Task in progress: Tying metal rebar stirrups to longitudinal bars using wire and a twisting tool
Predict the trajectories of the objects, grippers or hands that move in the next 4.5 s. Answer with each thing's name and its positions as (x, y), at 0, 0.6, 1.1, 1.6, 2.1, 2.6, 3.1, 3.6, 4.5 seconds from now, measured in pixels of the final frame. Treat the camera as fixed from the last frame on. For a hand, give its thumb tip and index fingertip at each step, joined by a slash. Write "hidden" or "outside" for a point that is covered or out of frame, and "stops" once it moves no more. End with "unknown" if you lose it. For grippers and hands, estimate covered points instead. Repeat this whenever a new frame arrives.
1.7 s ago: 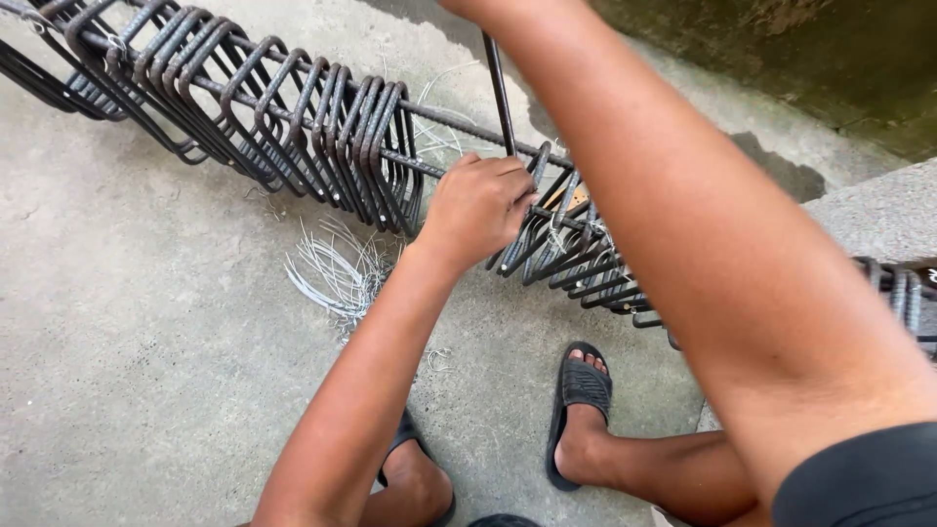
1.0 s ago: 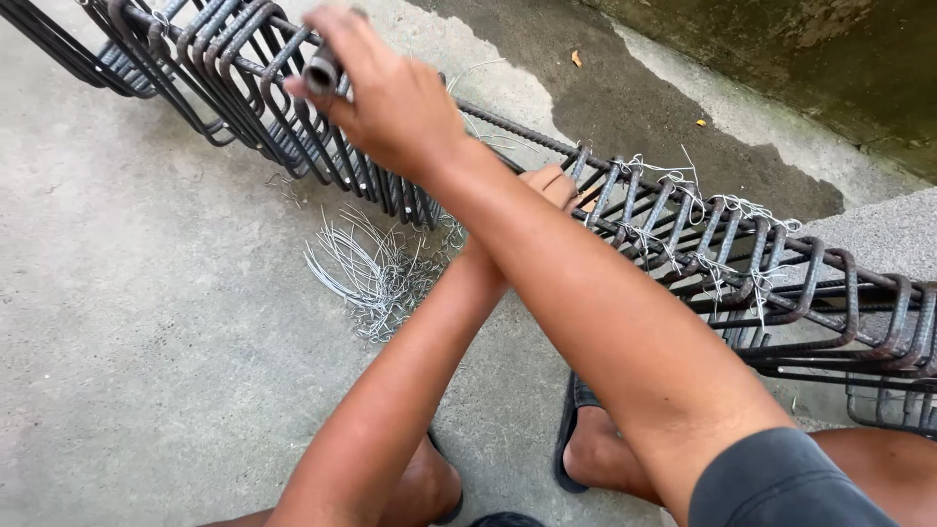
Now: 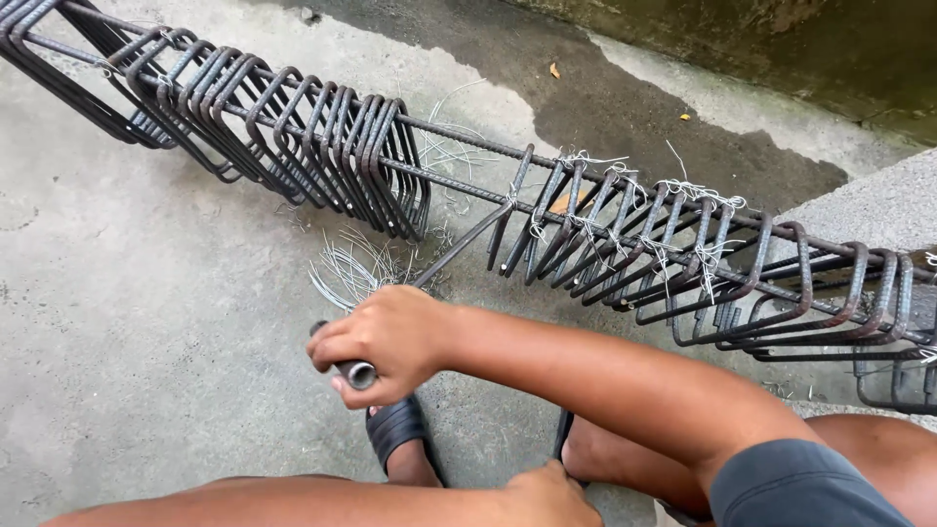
T-handled metal wire twisting tool: (407, 293) (446, 308) (507, 343) (552, 326) (434, 304) (418, 344) (681, 341) (687, 218) (634, 216)
left hand: (569, 521)/(557, 515) (446, 229)/(480, 225) (457, 184)/(521, 158) (449, 183)/(523, 155) (426, 163)/(440, 140) (350, 166)/(352, 139) (439, 207)/(435, 170) (507, 235)/(538, 139) (502, 238)/(542, 140)
right hand: (342, 380)/(335, 364) (420, 417)/(399, 393) (534, 468)/(487, 445) (595, 420)/(549, 396) (404, 381)/(361, 343) (323, 384)/(316, 343) (673, 353)/(673, 359) (728, 244)/(760, 254) (673, 234)/(694, 236)

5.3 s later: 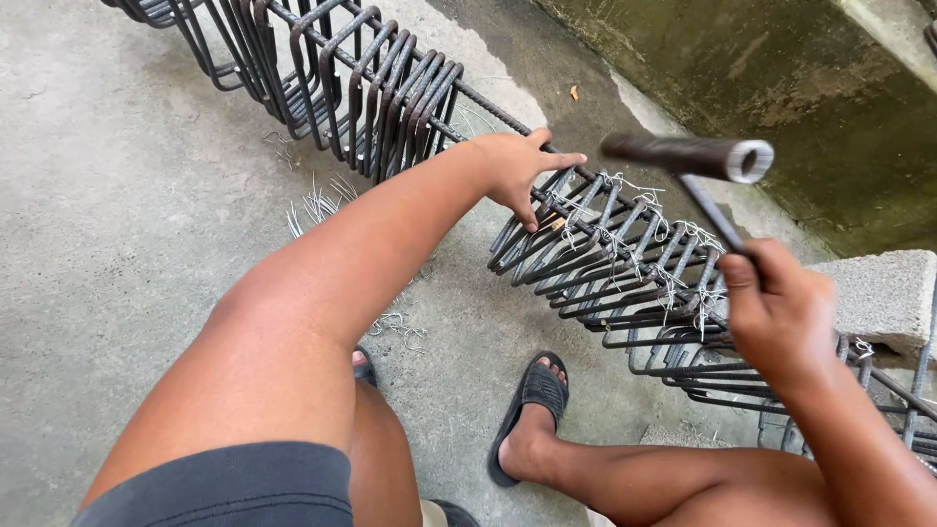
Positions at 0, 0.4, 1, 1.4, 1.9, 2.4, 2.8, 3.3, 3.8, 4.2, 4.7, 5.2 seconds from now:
T-handled metal wire twisting tool: (720, 222) (738, 225) (657, 240) (620, 264) (696, 229) (642, 250) (652, 242) (677, 240) (634, 252) (636, 258) (795, 205) (675, 245)
left hand: (527, 238)/(584, 157) (529, 237)/(586, 157) (536, 241)/(586, 159) (536, 241)/(586, 160) (537, 241)/(586, 162) (538, 239)/(586, 159) (539, 241)/(585, 161) (539, 242)/(582, 162) (539, 241)/(584, 161) (541, 240)/(585, 159) (568, 215)/(582, 160) (558, 227)/(578, 160)
right hand: (723, 259)/(721, 262) (723, 258)/(723, 273) (676, 269)/(688, 288) (649, 287)/(663, 305) (692, 261)/(693, 272) (658, 274)/(668, 284) (667, 272)/(678, 282) (674, 265)/(676, 278) (662, 276)/(671, 293) (659, 280)/(671, 299) (783, 249)/(772, 283) (687, 273)/(691, 296)

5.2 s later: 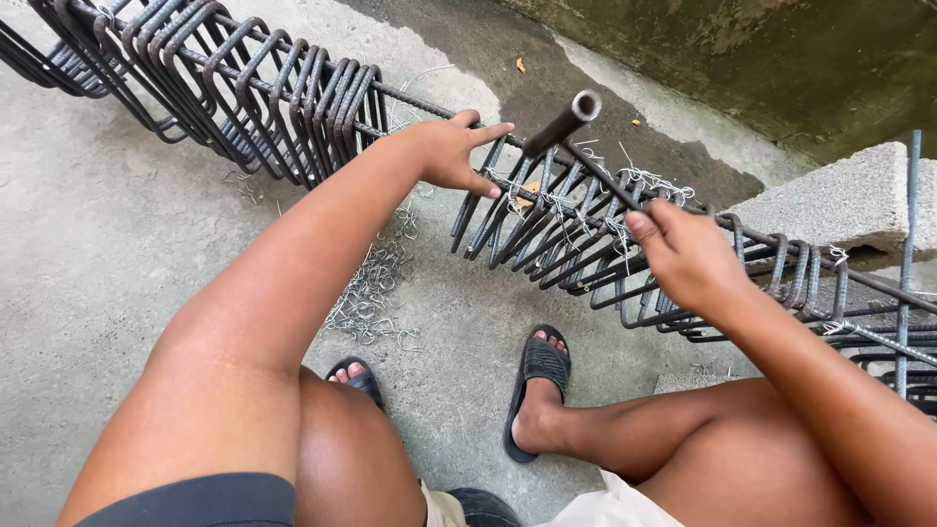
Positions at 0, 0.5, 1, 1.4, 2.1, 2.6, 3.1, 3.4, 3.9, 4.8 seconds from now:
T-handled metal wire twisting tool: (615, 190) (573, 210) (612, 170) (766, 189) (670, 202) (728, 181) (759, 190) (790, 206) (661, 134) (719, 120)
left hand: (500, 198)/(509, 127) (486, 212)/(510, 124) (484, 211)/(502, 123) (448, 207)/(452, 145) (466, 267)/(442, 236) (385, 225)/(351, 205) (393, 219)/(358, 202) (407, 212)/(372, 194) (411, 218)/(400, 206) (415, 293)/(410, 285)
right hand: (631, 216)/(643, 238) (593, 234)/(608, 257) (620, 202)/(628, 229) (738, 136)/(755, 167) (720, 78)/(679, 146) (792, 67)/(761, 125) (880, 72)/(815, 127) (847, 96)/(827, 154) (603, 158)/(619, 161) (729, 116)/(742, 131)

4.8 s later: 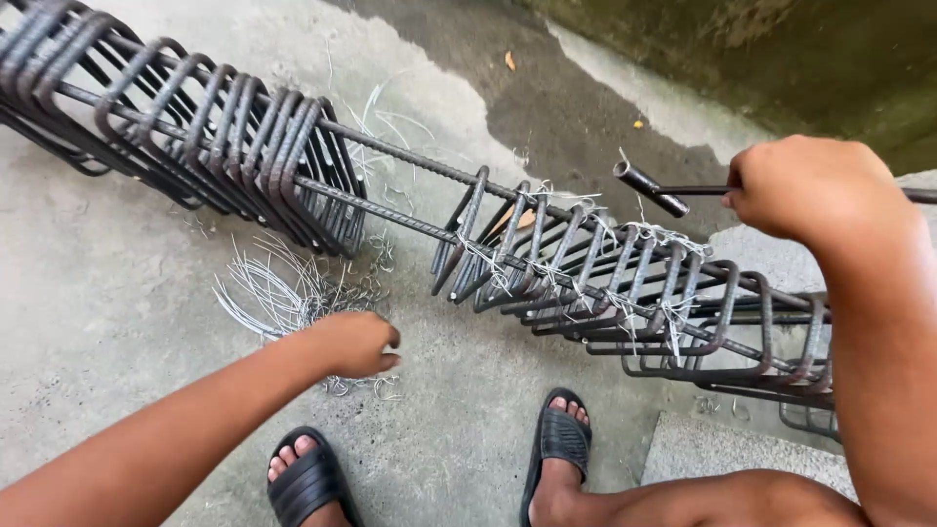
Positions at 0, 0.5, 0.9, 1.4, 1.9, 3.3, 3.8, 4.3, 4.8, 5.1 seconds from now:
T-handled metal wire twisting tool: (739, 190) (701, 234) (657, 259) (677, 232) (651, 269) (627, 272) (719, 242) (721, 202) (722, 229) (669, 257)
left hand: (392, 359)/(387, 346) (521, 377)/(519, 292) (541, 370)/(534, 285) (540, 380)/(545, 288) (530, 380)/(537, 291) (540, 355)/(549, 316) (541, 356)/(531, 285) (539, 376)/(530, 296) (528, 362)/(532, 288) (528, 363)/(534, 287)
right hand: (753, 190)/(766, 203) (725, 256)/(703, 214) (690, 274)/(669, 233) (699, 265)/(674, 219) (684, 291)/(658, 249) (655, 297)/(630, 257) (734, 277)/(727, 222) (711, 235)/(703, 184) (727, 244)/(710, 213) (673, 270)/(663, 236)

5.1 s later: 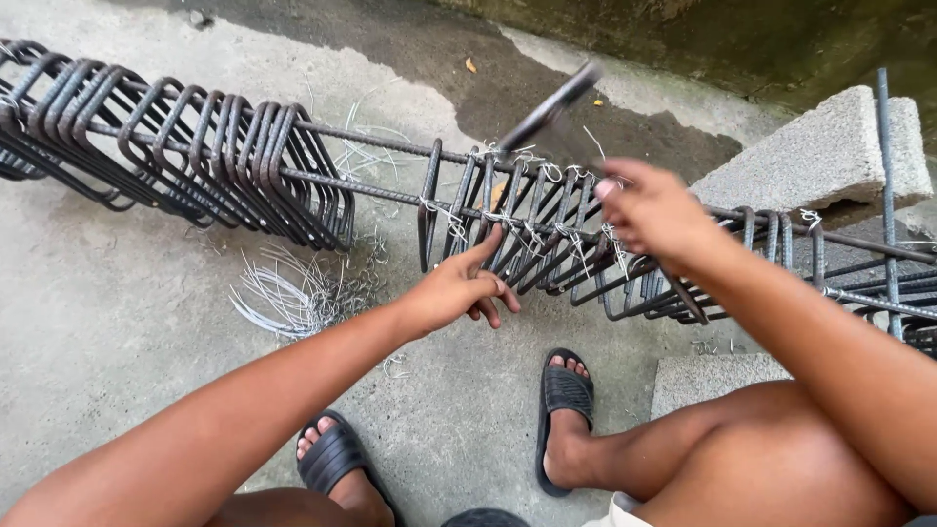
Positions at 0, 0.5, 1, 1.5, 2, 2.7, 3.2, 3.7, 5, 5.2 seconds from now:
T-handled metal wire twisting tool: (603, 176) (649, 160) (604, 180) (653, 153) (625, 152) (607, 130) (622, 144) (580, 173) (615, 133) (592, 118)
left hand: (496, 291)/(496, 230) (496, 290)/(503, 226) (497, 290)/(504, 226) (503, 296)/(505, 229) (481, 201)/(481, 199) (498, 194)/(480, 194) (503, 188)/(483, 187) (501, 184)/(478, 190) (461, 155)/(436, 172) (473, 177)/(444, 186)
right hand: (606, 185)/(597, 160) (635, 176)/(629, 155) (616, 183)/(599, 166) (638, 163)/(623, 152) (622, 155)/(609, 139) (621, 159)/(608, 137) (642, 178)/(628, 155) (598, 198)/(583, 161) (625, 160)/(607, 118) (607, 148)/(583, 108)

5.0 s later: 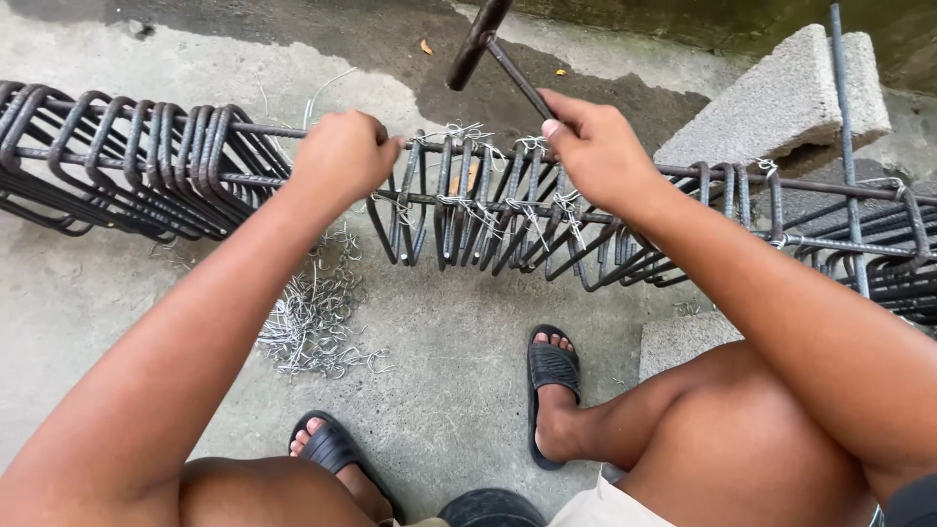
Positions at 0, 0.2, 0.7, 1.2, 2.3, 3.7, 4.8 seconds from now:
T-handled metal wire twisting tool: (537, 102) (510, 90) (458, 130) (462, 117) (424, 98) (469, 156) (480, 142)
left hand: (397, 143)/(375, 163) (415, 165)/(388, 177) (415, 165)/(398, 180) (419, 170)/(402, 179) (413, 171)/(403, 184) (410, 251)/(399, 221) (405, 283)/(397, 233)
right hand: (549, 128)/(529, 88) (528, 118)/(501, 81) (481, 137)/(461, 107) (482, 143)/(459, 106) (444, 106)/(396, 94) (500, 177)/(465, 154) (504, 164)/(475, 128)

